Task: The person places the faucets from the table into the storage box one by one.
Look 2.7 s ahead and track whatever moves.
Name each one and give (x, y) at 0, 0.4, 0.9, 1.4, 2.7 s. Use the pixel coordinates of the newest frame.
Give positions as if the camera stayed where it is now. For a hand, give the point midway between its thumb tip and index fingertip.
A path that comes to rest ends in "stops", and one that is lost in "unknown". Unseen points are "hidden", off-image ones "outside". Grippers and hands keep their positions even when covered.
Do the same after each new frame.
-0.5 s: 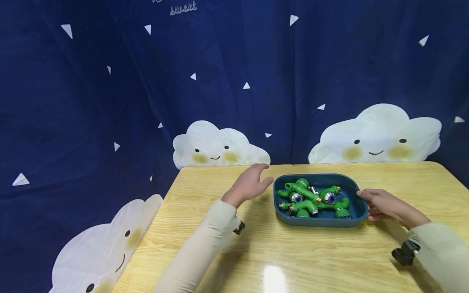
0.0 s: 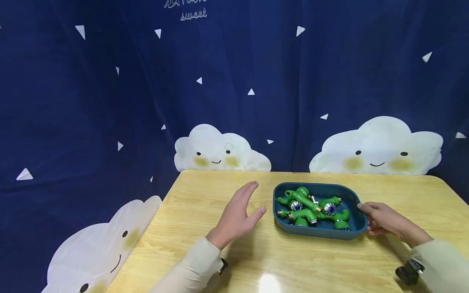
dark blue storage box with green faucets: (320, 211) (320, 210) (320, 211) (312, 205) (305, 192)
left hand: (263, 195) (265, 219) (265, 222) (269, 222) (267, 218)
right hand: (361, 211) (361, 211) (360, 211) (353, 206) (341, 191)

